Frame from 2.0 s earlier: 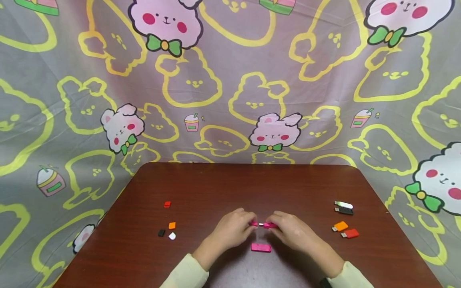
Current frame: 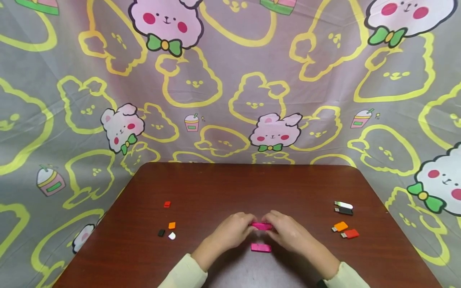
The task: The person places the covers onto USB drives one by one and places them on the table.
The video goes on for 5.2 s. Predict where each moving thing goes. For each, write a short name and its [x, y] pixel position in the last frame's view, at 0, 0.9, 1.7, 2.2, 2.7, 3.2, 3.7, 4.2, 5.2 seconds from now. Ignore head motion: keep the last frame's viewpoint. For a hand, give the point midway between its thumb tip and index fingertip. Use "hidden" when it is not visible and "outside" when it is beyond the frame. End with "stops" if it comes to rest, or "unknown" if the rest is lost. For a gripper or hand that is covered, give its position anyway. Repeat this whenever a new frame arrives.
left hand: [257, 227] [253, 231] [252, 233] [246, 231] [236, 228] [227, 228] [216, 225] [204, 225] [188, 224]
right hand: [264, 229] [265, 232] [264, 233] [270, 229] [285, 229] [291, 228] [302, 227] [315, 228] [333, 229]

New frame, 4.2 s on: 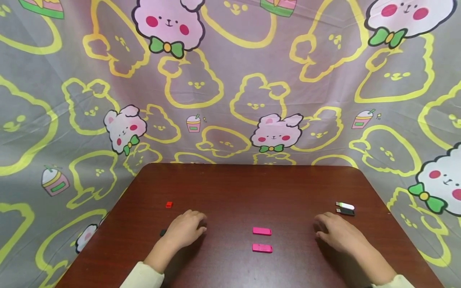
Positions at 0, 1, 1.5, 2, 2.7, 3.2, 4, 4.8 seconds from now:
orange USB drive: [342, 227] [342, 227] [342, 227] [340, 228] [339, 227] [339, 227] [337, 225] [320, 222]
orange USB cap: hidden hidden hidden [176, 225] [175, 226] [175, 225] [182, 224] [203, 221]
left hand: [205, 225] [190, 224] [184, 224] [180, 226] [177, 227] [176, 227] [183, 225] [204, 224]
right hand: [316, 228] [334, 230] [337, 230] [339, 230] [338, 229] [339, 229] [336, 228] [322, 226]

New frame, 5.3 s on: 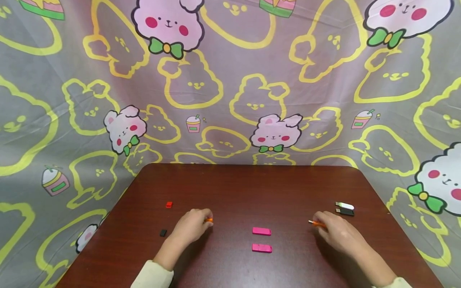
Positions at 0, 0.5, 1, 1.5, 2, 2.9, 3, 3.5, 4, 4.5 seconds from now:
orange USB drive: [317, 224] [306, 223] [297, 223] [293, 225] [291, 225] [283, 225] [283, 225] stops
orange USB cap: [210, 220] [222, 220] [231, 221] [236, 221] [240, 220] [249, 222] [249, 221] stops
left hand: [211, 223] [223, 224] [232, 225] [238, 224] [241, 224] [251, 225] [251, 223] stops
right hand: [317, 227] [306, 226] [296, 226] [292, 228] [289, 229] [282, 229] [281, 228] [280, 228] stops

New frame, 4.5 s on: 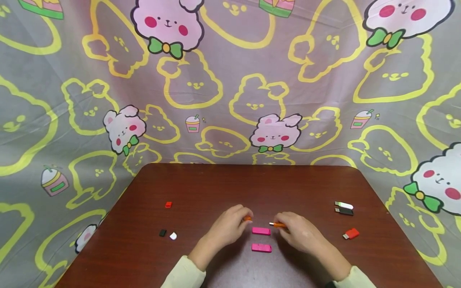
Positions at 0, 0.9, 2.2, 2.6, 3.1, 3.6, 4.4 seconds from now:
orange USB drive: [279, 225] [272, 226] [270, 225] stops
orange USB cap: [248, 218] [253, 225] [256, 222] [256, 224] [257, 221] [258, 223] [260, 223]
left hand: [251, 221] [257, 228] [259, 224] [258, 226] [259, 224] [261, 225] [263, 226]
right hand: [277, 228] [270, 229] [268, 229] stops

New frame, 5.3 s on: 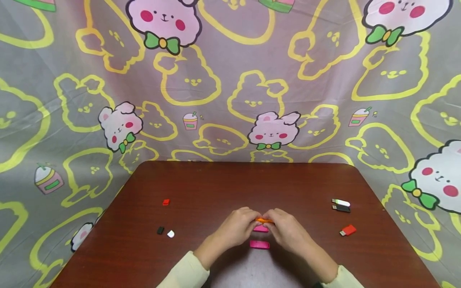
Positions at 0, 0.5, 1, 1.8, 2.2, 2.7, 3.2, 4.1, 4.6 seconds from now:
orange USB drive: [266, 222] [264, 214] stops
orange USB cap: [259, 220] [256, 213] stops
left hand: [262, 222] [258, 216] [254, 214] [253, 216] [252, 215] [250, 215] [240, 212] [221, 219] [205, 221]
right hand: [263, 222] [262, 218] [261, 215] [263, 216] [263, 216] [263, 216] [272, 214] [296, 216] [310, 213]

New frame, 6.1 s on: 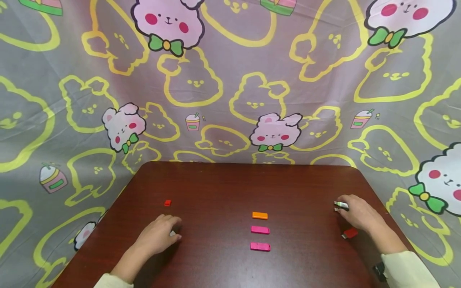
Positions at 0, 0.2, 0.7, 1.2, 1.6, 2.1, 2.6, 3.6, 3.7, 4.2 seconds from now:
white USB drive: [343, 205] [343, 205] [343, 204] [343, 205] [342, 204] [342, 204] [343, 205] [337, 203] [334, 205] [320, 212]
white USB cap: [172, 234] [172, 234] [173, 234] [173, 234] [173, 234] [174, 234] [176, 234] [184, 227] [187, 225] [199, 221]
left hand: [180, 230] [178, 231] [174, 234] [173, 235] [174, 236] [172, 237] [173, 237] [182, 229] [185, 228] [203, 220]
right hand: [338, 207] [339, 208] [342, 206] [344, 206] [345, 206] [344, 206] [346, 206] [338, 206] [333, 208] [320, 214]

